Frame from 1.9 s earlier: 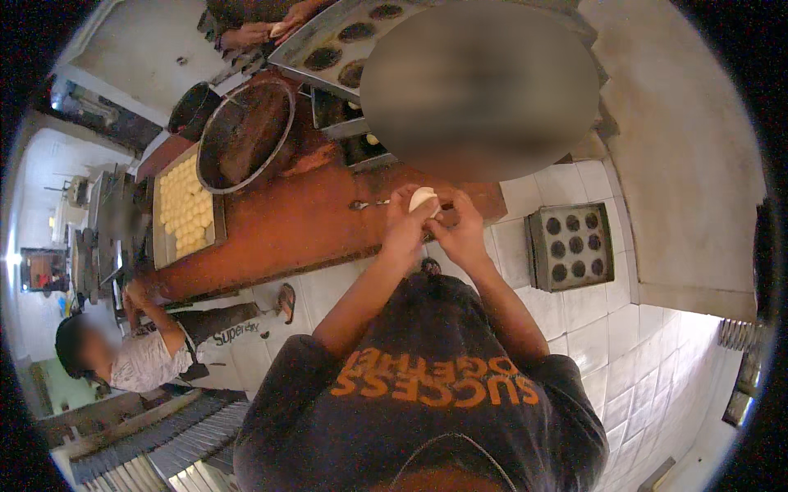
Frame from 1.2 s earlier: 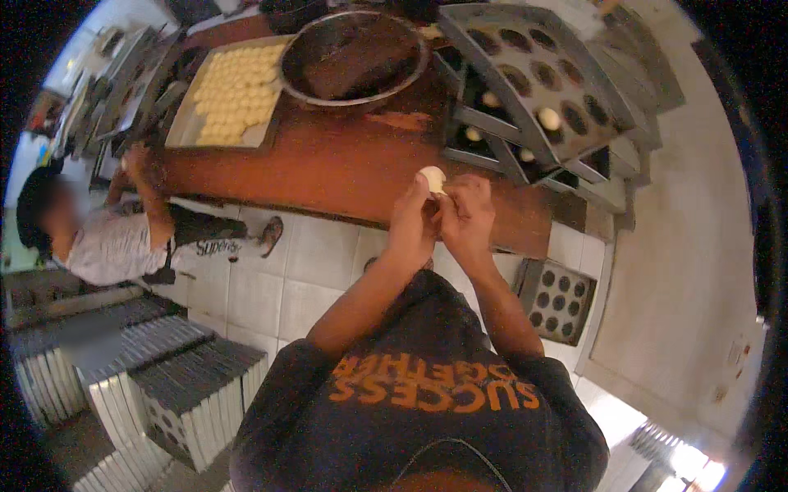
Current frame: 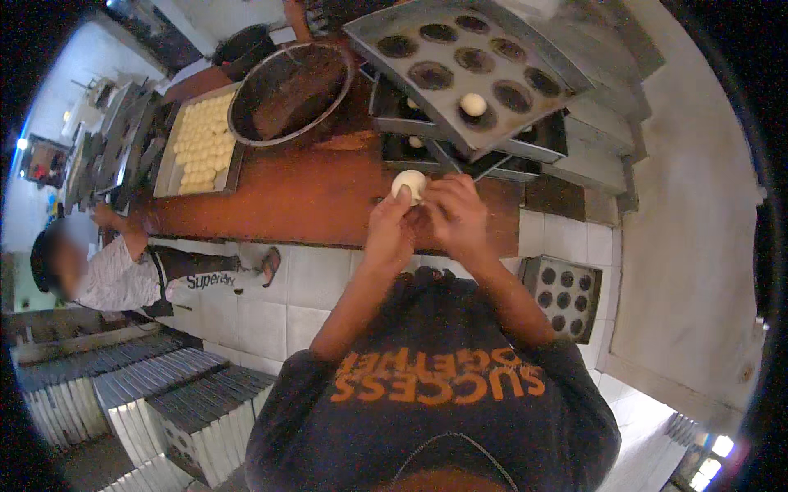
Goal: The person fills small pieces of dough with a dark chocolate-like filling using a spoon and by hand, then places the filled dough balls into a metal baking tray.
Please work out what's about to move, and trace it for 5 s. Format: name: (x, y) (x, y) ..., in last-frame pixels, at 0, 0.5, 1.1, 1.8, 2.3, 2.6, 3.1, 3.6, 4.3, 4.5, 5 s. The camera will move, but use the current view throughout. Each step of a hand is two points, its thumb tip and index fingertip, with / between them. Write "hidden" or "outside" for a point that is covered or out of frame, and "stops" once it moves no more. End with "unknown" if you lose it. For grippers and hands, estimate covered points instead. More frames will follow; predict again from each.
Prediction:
pale dough ball: (409, 186) (477, 191) (503, 194) (539, 225) (504, 208) (528, 147) (510, 96) (512, 90) stops
pale dough ball: hidden hidden hidden hidden hidden hidden hidden hidden (213, 198) (306, 238) (309, 221)
small metal spoon: (380, 199) (380, 199) (380, 199) (380, 199) (380, 199) (380, 199) (380, 199) (384, 207) (415, 217) (411, 218) (319, 137)
left hand: (408, 192)/(419, 186) (490, 200)/(490, 190) (512, 209)/(509, 187) (542, 232)/(554, 228) (504, 211)/(499, 190) (401, 224)/(389, 208) (331, 226)/(327, 221) (232, 168)/(231, 159) (199, 194)/(211, 188) (305, 238)/(305, 218) (314, 230)/(311, 222)
right hand: (428, 207)/(429, 195) (499, 208)/(506, 201) (531, 223)/(544, 206) (566, 220)/(546, 212) (526, 200)/(507, 194) (540, 148)/(526, 123) (513, 97)/(514, 85) (344, 201)/(351, 194) (425, 222)/(426, 215) (416, 220)/(414, 210) (320, 131)/(317, 123)

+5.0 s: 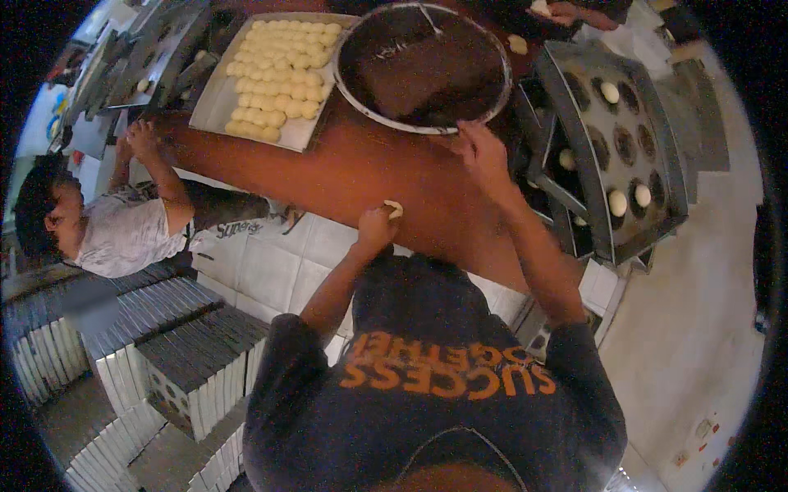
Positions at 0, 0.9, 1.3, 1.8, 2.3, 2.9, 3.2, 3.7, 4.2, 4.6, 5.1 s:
pale dough ball: (393, 209) (386, 157) (419, 166) (443, 171) (502, 226) (499, 229) (478, 222) (490, 249) (535, 261) (558, 265) (579, 272)
small metal spoon: (453, 137) (432, 105) (438, 159) (488, 228) (495, 234) (505, 242) (510, 246) stops
left hand: (397, 221)/(395, 211) (374, 154)/(383, 147) (399, 159)/(415, 157) (438, 170)/(450, 166) (501, 227)/(518, 226) (514, 235)/(508, 221) (486, 220)/(488, 219) (496, 251)/(499, 253) (550, 271)/(554, 266) (575, 279)/(577, 274) (600, 292)/(599, 284)
right hand: (466, 137)/(464, 124) (436, 115)/(436, 111) (452, 176)/(444, 159) (490, 241)/(493, 230) (525, 243)/(529, 233) (515, 251)/(521, 242) (485, 249)/(499, 243) (495, 271)/(503, 269) (548, 286)/(561, 277) (575, 294)/(585, 288) (597, 301)/(605, 296)

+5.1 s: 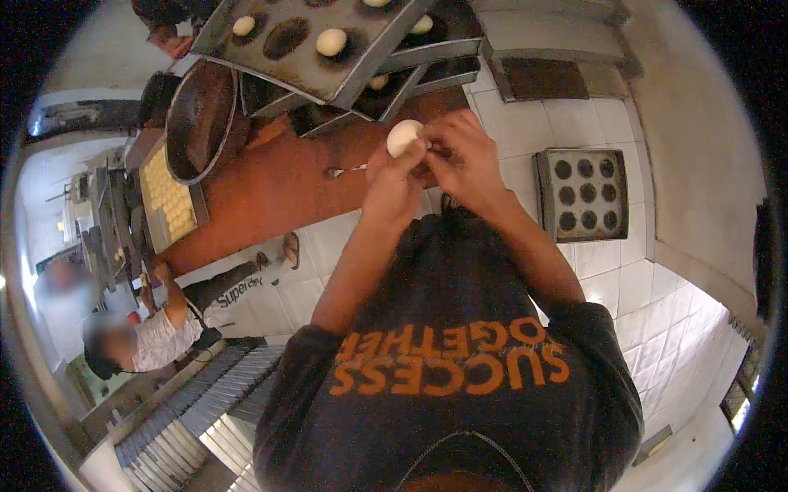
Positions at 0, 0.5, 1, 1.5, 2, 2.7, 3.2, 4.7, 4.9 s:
pale dough ball: (405, 138) (407, 112) (493, 135) (489, 137) (457, 103) outside stops
small metal spoon: (346, 170) (346, 170) (346, 170) (346, 170) (346, 170) (346, 170) (342, 178) (216, 106) (231, 109)
left hand: (417, 139)/(422, 129) (429, 121)/(417, 107) (483, 149)/(496, 137) (487, 153)/(493, 148) (378, 186)/(362, 173) (273, 226)/(271, 224) (206, 195)/(202, 186) (248, 253)/(244, 243) (235, 263)/(235, 252)
right hand: (429, 152)/(428, 138) (445, 135)/(452, 119) (519, 125)/(503, 115) (520, 123)/(492, 123) (453, 94)/(442, 85) outside (292, 193)/(305, 184) (220, 109)/(218, 102) (229, 112)/(229, 106)

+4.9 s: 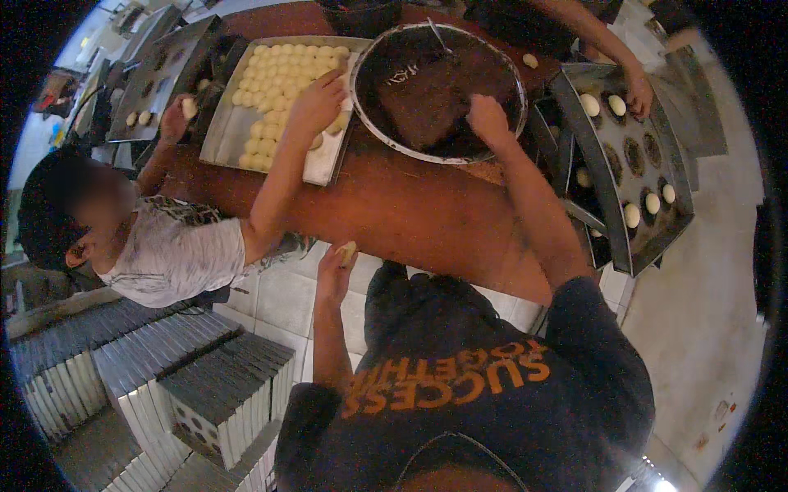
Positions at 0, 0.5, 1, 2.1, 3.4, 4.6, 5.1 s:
pale dough ball: (348, 253) (403, 229) (460, 200) (525, 241) (505, 265) (578, 283) (584, 280)
small metal spoon: (468, 109) (497, 205) (491, 210) (518, 251) stops
left hand: (350, 256)/(345, 239) (408, 233)/(402, 221) (462, 198)/(471, 196) (543, 253)/(558, 256) (515, 281)/(522, 279) (612, 306)/(611, 302) (617, 308)/(617, 303)
right hand: (472, 113)/(472, 106) (505, 216)/(499, 212) (499, 227)/(499, 214) (556, 266)/(559, 256) (521, 297)/(531, 286) (615, 323)/(622, 318) (619, 321)/(625, 318)

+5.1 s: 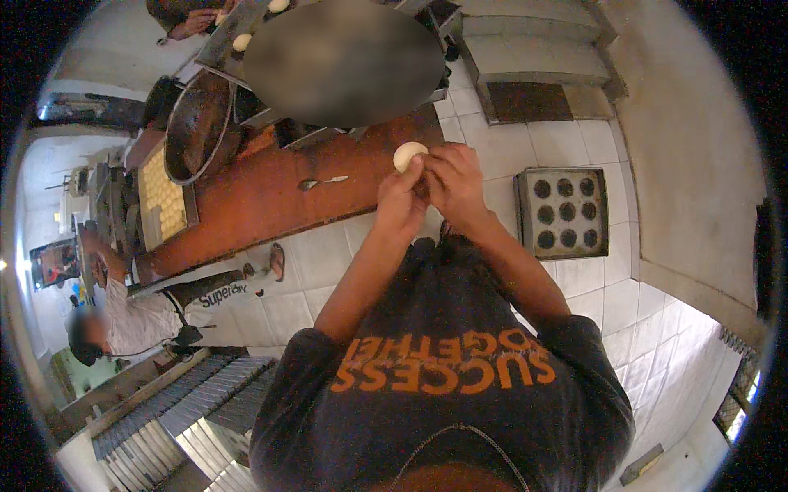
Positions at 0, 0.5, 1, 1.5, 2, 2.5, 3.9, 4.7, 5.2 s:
pale dough ball: (410, 156) (372, 167) (416, 153) (435, 160) (381, 163) (310, 169) (266, 61) stops
pale dough ball: hidden hidden hidden hidden hidden hidden hidden (189, 213) (230, 227)
small metal spoon: (323, 182) (323, 182) (323, 182) (323, 182) (323, 182) (323, 182) (342, 185) (233, 120) (221, 136)
left hand: (412, 157)/(424, 151) (363, 175)/(361, 142) (392, 153)/(395, 141) (421, 180)/(422, 160) (365, 187)/(354, 173) (231, 188)/(224, 175) (211, 250)/(209, 245) (183, 214)/(188, 209) (233, 230)/(226, 225)
right hand: (424, 172)/(426, 161) (385, 154)/(381, 139) (440, 141)/(420, 133) (458, 146)/(430, 142) (400, 149)/(378, 144) (298, 160)/(302, 154) (338, 185)/(338, 181) (218, 127)/(218, 121) (205, 141)/(202, 141)

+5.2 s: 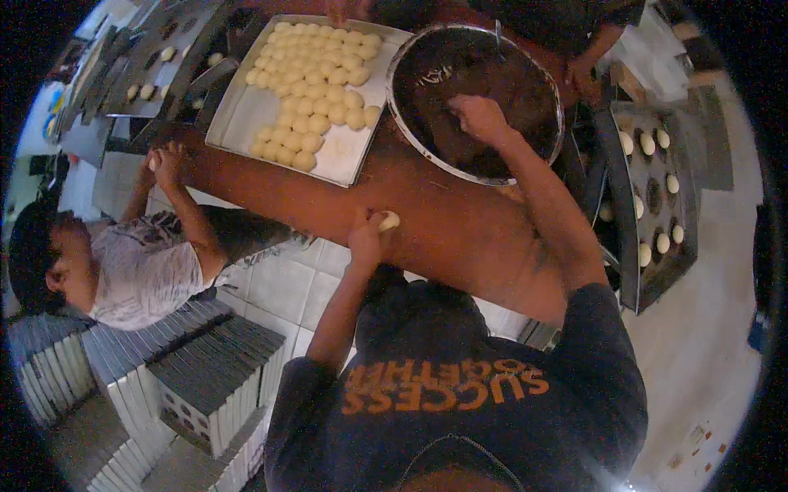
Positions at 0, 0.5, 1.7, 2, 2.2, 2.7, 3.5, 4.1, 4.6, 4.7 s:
pale dough ball: (388, 221) (399, 226) (534, 275) (593, 315) (606, 334) (596, 339) (544, 342) (580, 331) (626, 334) (629, 333)
small metal spoon: (453, 112) (460, 122) (527, 256) (514, 258) stops
left hand: (390, 230)/(382, 214) (403, 225)/(401, 222) (527, 267)/(531, 262) (585, 313)/(589, 308) (604, 335)/(609, 329) (600, 344)/(597, 332) (550, 342)/(555, 334) (585, 335)/(586, 327) (625, 335)/(624, 329) (627, 333)/(626, 328)
right hand: (460, 112)/(452, 105) (475, 128)/(469, 122) (549, 278)/(545, 267) (589, 327)/(601, 317) (599, 341)/(609, 331) (589, 355)/(599, 349) (546, 356)/(557, 350) (580, 345)/(590, 342) (622, 345)/(631, 341) (625, 347)/(635, 344)

